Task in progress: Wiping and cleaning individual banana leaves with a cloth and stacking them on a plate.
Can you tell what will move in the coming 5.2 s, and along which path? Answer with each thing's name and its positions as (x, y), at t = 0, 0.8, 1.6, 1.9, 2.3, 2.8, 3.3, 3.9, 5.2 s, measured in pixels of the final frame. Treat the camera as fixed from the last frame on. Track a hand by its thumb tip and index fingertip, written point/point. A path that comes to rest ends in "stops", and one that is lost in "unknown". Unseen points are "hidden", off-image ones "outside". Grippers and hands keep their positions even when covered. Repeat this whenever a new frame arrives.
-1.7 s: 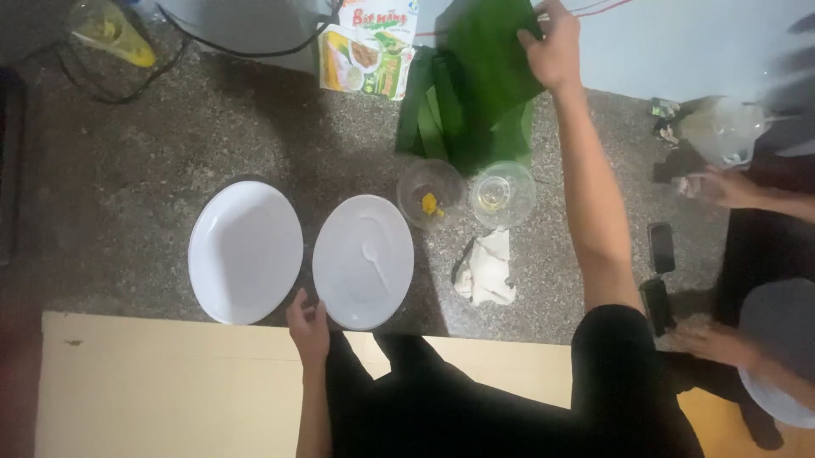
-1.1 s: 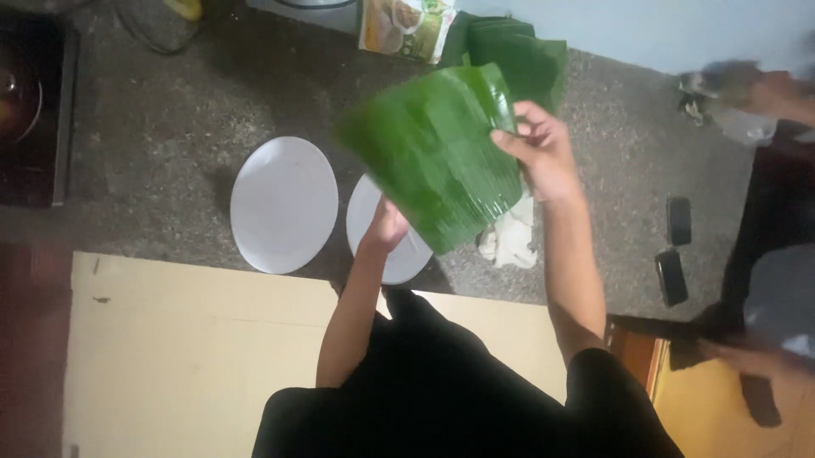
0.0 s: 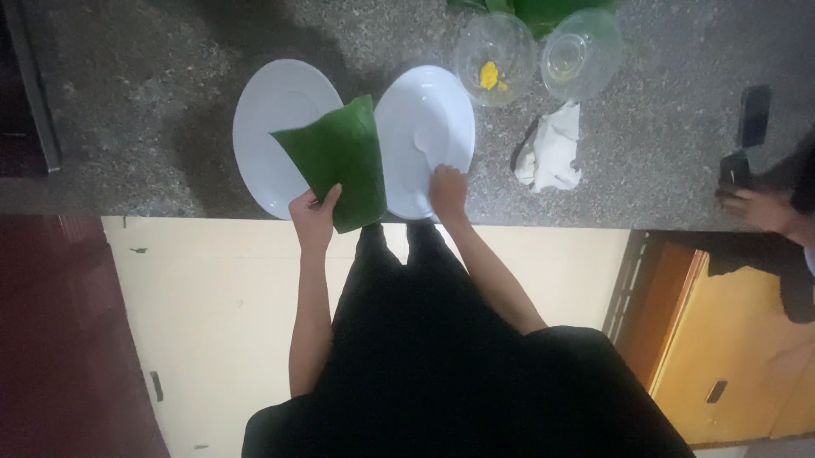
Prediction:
broad banana leaf piece: (339, 159) (413, 139) (419, 144) (408, 145) (401, 159) (414, 142) (406, 138) (390, 148) (413, 146)
white wiping cloth: (551, 153) (551, 153) (381, 187) (391, 153) (403, 108) (368, 148) (403, 166) (443, 124) (531, 193)
white plastic spoon: (425, 150) (497, 175) stops
left hand: (340, 186)/(339, 191) (401, 184)/(397, 201) (396, 192)/(402, 209) (399, 193)/(403, 212) (396, 191)/(400, 210) (393, 191)/(398, 202) (394, 199)/(399, 203) (388, 192)/(388, 218) (392, 204)/(407, 192)
right hand: (434, 176)/(440, 177) (511, 182)/(540, 182) (389, 209)/(384, 191) (397, 156)/(383, 146) (405, 111)/(399, 96) (379, 152)/(366, 142) (411, 172)/(413, 155) (453, 132)/(440, 114) (540, 227)/(542, 193)

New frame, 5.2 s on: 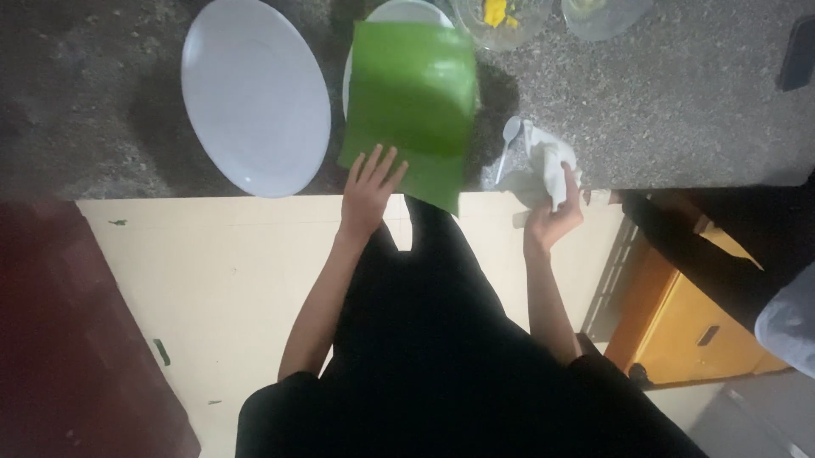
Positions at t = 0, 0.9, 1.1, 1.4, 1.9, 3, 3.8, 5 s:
broad banana leaf piece: (410, 108) (405, 126) (403, 125) (417, 107) (404, 125) (391, 125) (384, 125) (390, 139)
white wiping cloth: (550, 163) (395, 87) (396, 61) (377, 116) (395, 63) (412, 64) (589, 176) (610, 211)
left hand: (388, 178)/(405, 164) (384, 178)/(401, 158) (383, 179)/(400, 157) (386, 174)/(395, 159) (381, 174)/(395, 155) (384, 174)/(394, 159) (387, 177)/(393, 169) outside
right hand: (560, 203)/(563, 164) (415, 77)/(388, 66) (400, 54)/(396, 47) (382, 123)/(364, 113) (408, 61)/(391, 48) (426, 58)/(414, 53) (628, 196)/(609, 173) (640, 226)/(644, 206)

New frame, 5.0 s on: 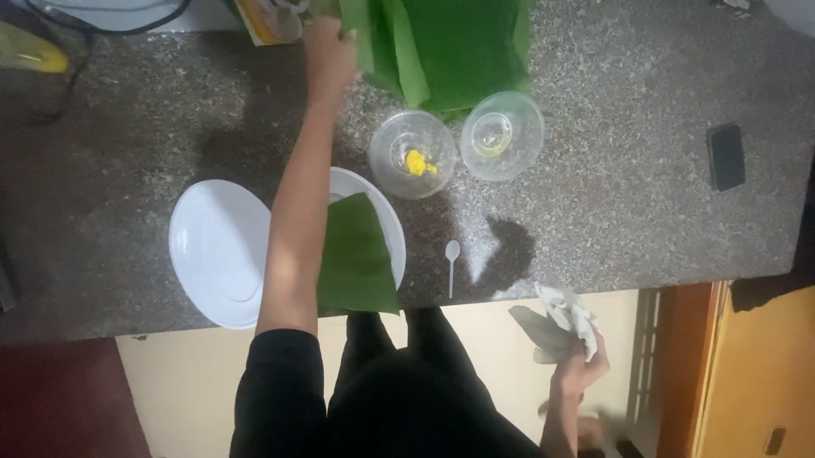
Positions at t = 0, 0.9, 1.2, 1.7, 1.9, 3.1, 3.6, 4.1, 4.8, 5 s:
banana leaf piece: hidden hidden hidden hidden hidden hidden hidden (452, 70) (345, 192) (335, 223)
white wiping cloth: (560, 322) (564, 329) (560, 319) (427, 168) stops
clear bowl with yellow filling: (413, 154) (413, 154) (413, 154) (405, 159) (403, 156) (210, 105) (199, 109) (199, 109) (199, 109) hidden
clear bowl with oil: (502, 136) (502, 136) (502, 136) (493, 142) (491, 140) (287, 95) (292, 102) stops
rolled dark banana leaf: (349, 28) (362, 46) (371, 64) (355, 76) (355, 76) (355, 76) (355, 76) (355, 76) (355, 76) hidden
left hand: (351, 32)/(338, 43) (371, 79)/(340, 59) (385, 74)/(374, 57) (370, 148)/(363, 144) (366, 148)/(368, 155) (173, 120)/(179, 123) (312, 122)/(298, 104) (393, 191)/(390, 177) (366, 276)/(334, 239) (324, 277)/(321, 259)
right hand: (582, 341)/(584, 319) (583, 347)/(581, 332) (588, 331)/(582, 329) (505, 157)/(517, 168) (505, 170)/(512, 169) (320, 106)/(330, 130) (448, 129)/(470, 130) (478, 85)/(481, 87) (342, 269)/(335, 266) (332, 299)/(330, 293)

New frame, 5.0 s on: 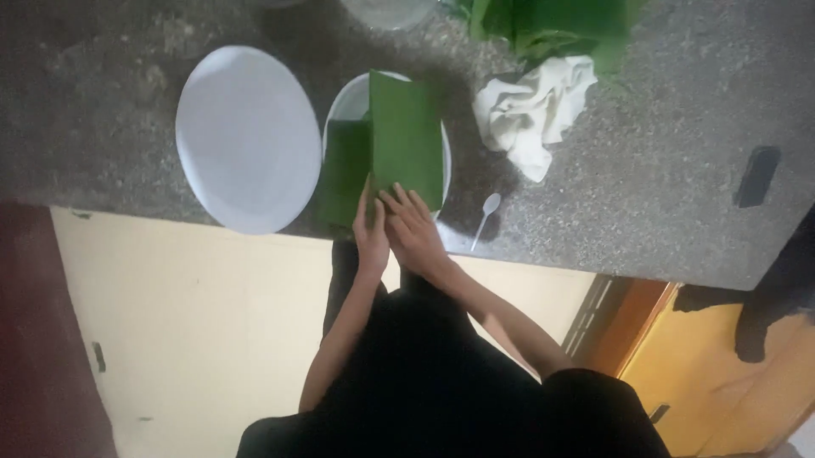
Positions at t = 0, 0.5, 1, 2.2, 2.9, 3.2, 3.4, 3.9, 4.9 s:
broad banana leaf piece: (345, 172) (345, 172) (345, 172) (345, 172) (345, 172) (345, 172) (339, 156) stops
banana leaf piece: (406, 142) (386, 177) (401, 164) (389, 166) (369, 174) (393, 159) (402, 181) (413, 156) (406, 143)
white wiping cloth: (532, 112) (533, 101) (378, 180) (356, 221) (410, 127) (487, 128) (500, 166) (364, 178) (415, 174)
left hand: (384, 201)/(374, 179) (345, 223)/(348, 224) (360, 210)/(360, 211) (347, 219)/(353, 214) (338, 207)/(344, 208) (344, 224)/(361, 213) (377, 226)/(389, 213) (378, 223)/(384, 205) (377, 224)/(391, 195)
right hand: (382, 226)/(383, 219) (493, 129)/(522, 89) (376, 231)/(375, 217) (367, 245)/(355, 234) (438, 115)/(446, 101) (509, 156)/(513, 136) (498, 194)/(509, 190) (363, 214)/(362, 198) (425, 212)/(428, 207)

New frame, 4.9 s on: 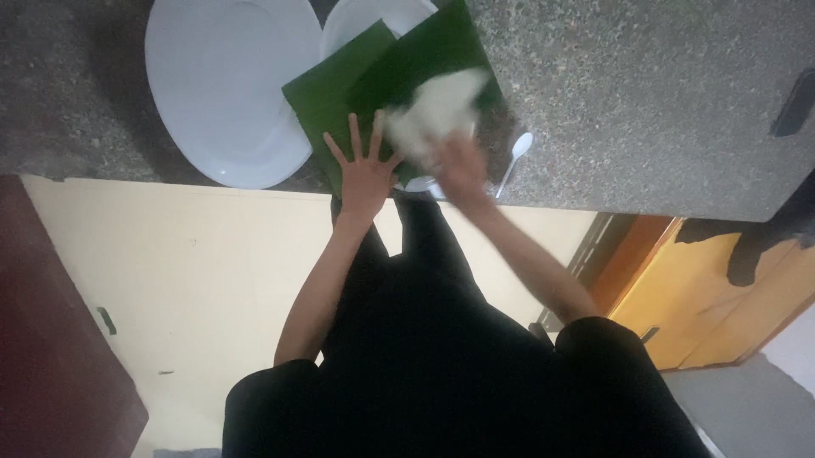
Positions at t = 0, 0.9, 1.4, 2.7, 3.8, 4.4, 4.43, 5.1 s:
broad banana leaf piece: (331, 92) (352, 80) (381, 81) (373, 64) (349, 73) (349, 73) (352, 74) (344, 79)
banana leaf piece: (423, 74) (439, 104) (404, 157) (408, 127) (356, 106) (358, 101) (361, 101) hidden
white wiping cloth: (436, 112) (594, 90) (609, 75) (628, 84) (628, 84) (609, 71) (606, 68) (401, 98)
left hand: (393, 172)/(407, 138) (390, 169)/(424, 156) (328, 114)/(331, 134) (373, 129)/(369, 106) (357, 129)/(344, 126) (353, 124)/(345, 121) (354, 124)/(346, 122) (360, 129)/(360, 142)
right hand: (443, 156)/(447, 149) (598, 103)/(603, 93) (630, 41)/(663, 58) unknown

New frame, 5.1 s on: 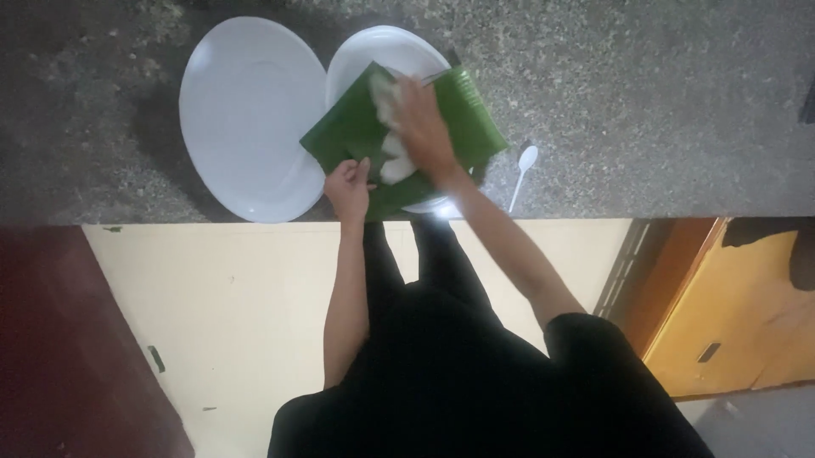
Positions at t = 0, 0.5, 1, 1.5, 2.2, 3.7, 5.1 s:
broad banana leaf piece: (349, 117) (357, 109) (355, 104) (352, 106) (350, 105) (353, 114) (374, 200)
banana leaf piece: hidden hidden (453, 168) (388, 196) (413, 178) (400, 154) hidden
banana leaf piece: (430, 134) (421, 136) (425, 114) (416, 109) (416, 119) (460, 75) (399, 130)
white wiping cloth: (395, 127) (472, 76) (367, 156) (417, 116) (501, 127) (503, 207) (421, 64)
left hand: (366, 160)/(368, 172) (368, 155)/(369, 167) (356, 157)/(356, 160) (357, 157)/(356, 174) (354, 157)/(355, 168) (392, 189)/(391, 161) (364, 158)/(361, 176)
right hand: (406, 113)/(379, 93) (498, 78)/(488, 36) (394, 170)/(383, 143) (425, 109)/(416, 84) (489, 88)/(490, 93) (488, 180)/(498, 174) (450, 64)/(432, 46)

